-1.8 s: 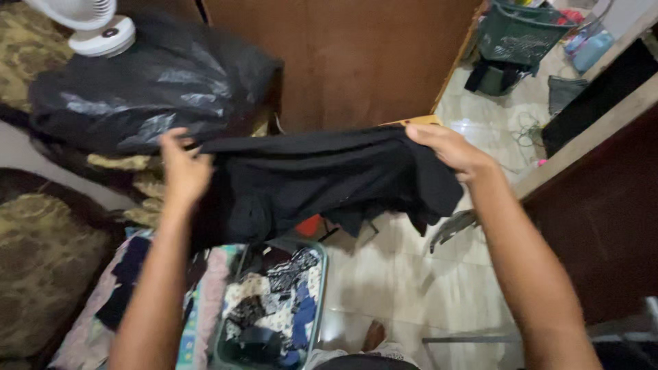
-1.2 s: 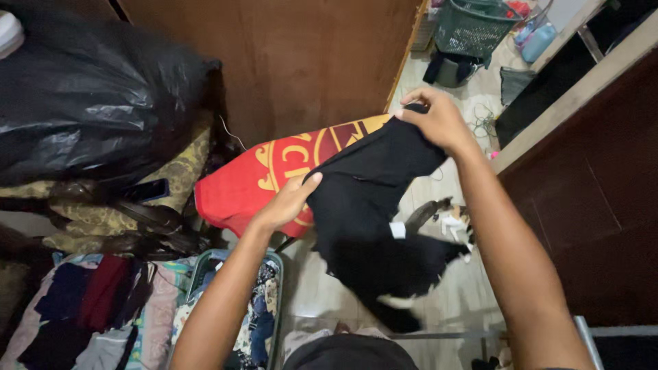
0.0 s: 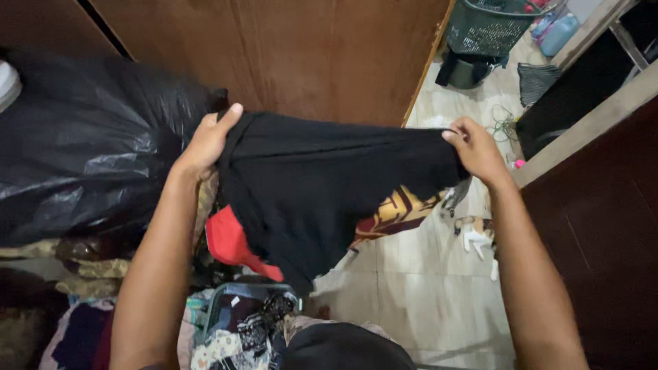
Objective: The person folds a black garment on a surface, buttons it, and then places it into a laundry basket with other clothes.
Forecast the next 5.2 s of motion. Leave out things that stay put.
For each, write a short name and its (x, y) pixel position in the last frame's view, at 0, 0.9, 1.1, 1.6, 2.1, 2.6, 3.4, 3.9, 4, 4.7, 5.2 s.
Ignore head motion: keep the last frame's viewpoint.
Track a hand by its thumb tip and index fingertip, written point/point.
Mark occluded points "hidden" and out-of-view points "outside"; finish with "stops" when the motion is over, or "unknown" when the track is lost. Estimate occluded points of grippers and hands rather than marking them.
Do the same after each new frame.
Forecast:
black buttoned cardigan: (319, 183) (348, 172) (372, 183) (334, 189) (380, 126) (336, 155) (356, 136) (402, 118) (424, 125) (429, 128) (407, 130)
left hand: (237, 106)/(253, 124) (390, 233)/(379, 235) (409, 266)/(361, 278) (262, 144)/(265, 137) (232, 155)/(225, 141) (287, 140)/(299, 137) (318, 111)/(332, 128) (348, 127)/(350, 125) (356, 126)/(344, 112) (370, 146)/(373, 140) (314, 161)/(303, 136)
right hand: (444, 136)/(452, 135) (320, 138)/(317, 130) (323, 125)/(319, 119) (368, 159)/(359, 159) (522, 45)/(508, 48) (442, 104)/(442, 98) (395, 135)/(399, 92) (424, 92)/(416, 80) (430, 85)/(422, 77) (500, 80)/(495, 77) (481, 84)/(481, 80)

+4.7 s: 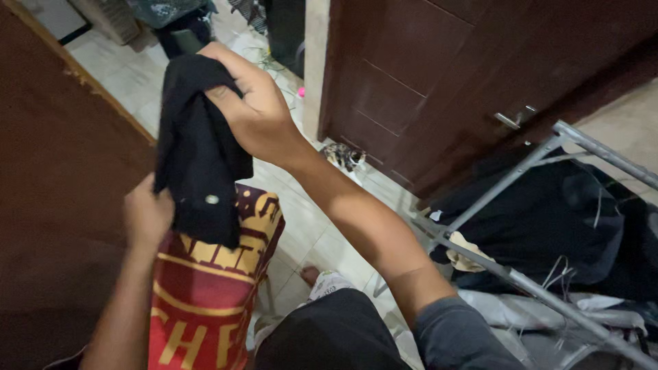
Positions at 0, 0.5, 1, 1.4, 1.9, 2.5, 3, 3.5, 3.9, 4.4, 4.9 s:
black buttoned cardigan: (200, 149) (174, 170) (141, 232) (146, 266) (124, 308) (175, 277) (181, 245) (174, 256) (173, 253) (178, 242) (181, 244)
left hand: (166, 189)/(166, 178) (89, 275)/(41, 260) outside outside outside outside (164, 297)/(137, 304) (105, 355)/(104, 357) (140, 342)/(149, 344) (153, 276)/(135, 290) (130, 255)/(133, 256)
right hand: (204, 83)/(196, 81) (212, 73)/(210, 66) (253, 71)/(240, 70) (241, 86)/(231, 96) (284, 120)/(284, 108) (216, 109)/(222, 105) (199, 209)/(197, 182) (214, 196)/(214, 183) (226, 205)/(227, 191) (207, 211)/(202, 193) (186, 214)/(193, 204)

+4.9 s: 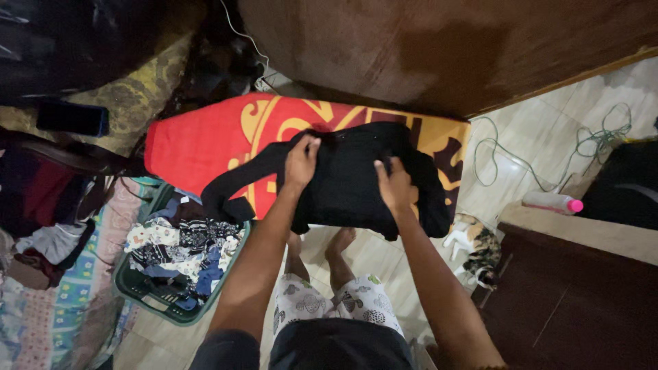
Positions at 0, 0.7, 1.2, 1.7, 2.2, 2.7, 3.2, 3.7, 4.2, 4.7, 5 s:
black buttoned cardigan: (347, 180) (347, 166) (351, 169) (349, 172) (348, 176) (353, 172) (346, 183) (340, 246) (315, 259) (292, 261) (292, 265)
left hand: (316, 142)/(314, 142) (343, 191)/(337, 179) (334, 178)/(332, 174) (327, 184)/(333, 185) (318, 181)/(320, 188) (323, 193)/(322, 192) (326, 199)/(326, 196) (334, 223)/(335, 222) (309, 241)/(313, 232) (288, 242)/(292, 236) (288, 234)/(295, 226)
right hand: (379, 167)/(388, 165) (349, 187)/(355, 186) (345, 195)/(348, 187) (349, 190)/(354, 187) (355, 189)/(354, 187) (353, 191)/(355, 186) (356, 191)/(357, 188) (348, 228)/(345, 226) (327, 239)/(325, 235) (306, 238)/(306, 235) (303, 240)/(302, 238)

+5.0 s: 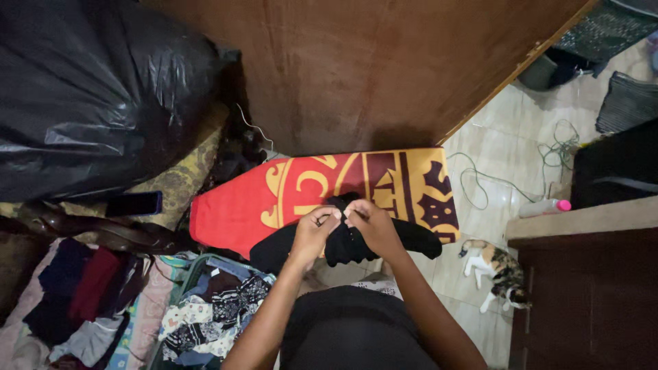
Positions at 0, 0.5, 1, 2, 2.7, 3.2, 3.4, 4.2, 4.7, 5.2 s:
black buttoned cardigan: (345, 238) (368, 239) (375, 243) (378, 240) (378, 241) (379, 242) (378, 243) (374, 239) stops
left hand: (337, 217)/(340, 212) (356, 213)/(357, 211) (366, 215)/(365, 210) (362, 210)/(362, 207) (368, 210)/(364, 204) (360, 205)/(358, 202) (361, 202)/(359, 198) (355, 203)/(359, 199) (365, 213)/(362, 206) (362, 218)/(359, 215)
right hand: (349, 213)/(348, 215) (371, 208)/(367, 210) (373, 211)/(368, 210) (375, 209)/(374, 204) (375, 205)/(370, 204) (371, 203)/(372, 200) (372, 202)/(373, 199) (363, 209)/(361, 199) (370, 202)/(364, 198) (372, 197)/(369, 191)

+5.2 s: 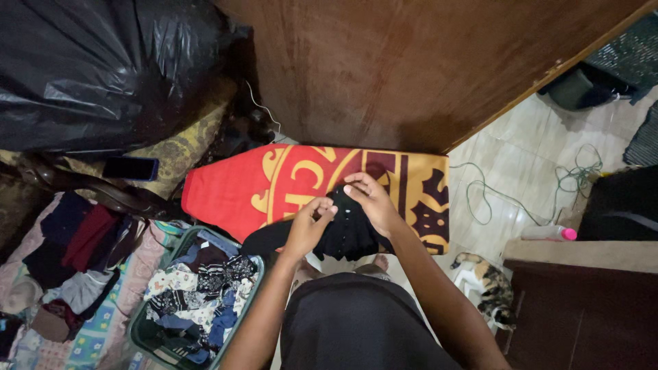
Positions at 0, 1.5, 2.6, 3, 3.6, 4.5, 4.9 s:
black buttoned cardigan: (347, 228) (345, 183) (334, 193) (334, 193) (338, 199) stops
left hand: (335, 209)/(333, 205) (320, 160)/(316, 150) (325, 188)/(320, 182) (333, 190)/(326, 185) (331, 189)/(327, 181) (334, 195)/(324, 182) (340, 194)/(330, 180)
right hand: (348, 189)/(347, 183) (375, 142)/(382, 137) (344, 186)/(342, 186) (341, 189)/(342, 186) (342, 191)/(340, 178) (344, 193)/(350, 192) (347, 195)/(350, 187)

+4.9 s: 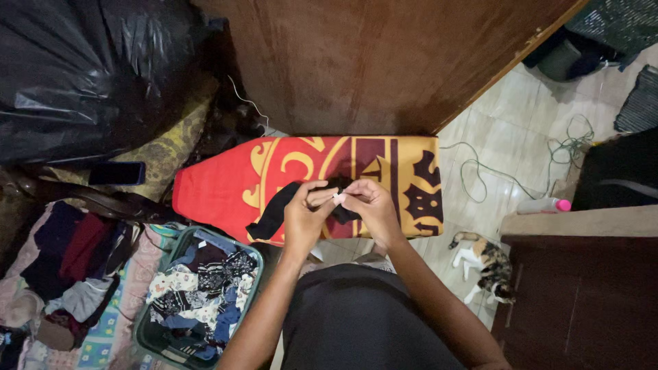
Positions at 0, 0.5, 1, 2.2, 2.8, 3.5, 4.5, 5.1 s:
left hand: (337, 199)/(327, 184) (327, 201)/(322, 192) (328, 199)/(319, 196) (328, 205)/(322, 193) (353, 207)/(345, 195) (337, 201)/(343, 203) (333, 194)/(333, 184) (330, 195)/(328, 176)
right hand: (345, 199)/(348, 191) (341, 204)/(344, 197) (349, 202)/(345, 198) (352, 213)/(344, 206) (366, 190)/(364, 188) (356, 207)/(354, 206) (349, 201)/(355, 194) (352, 197)/(375, 199)

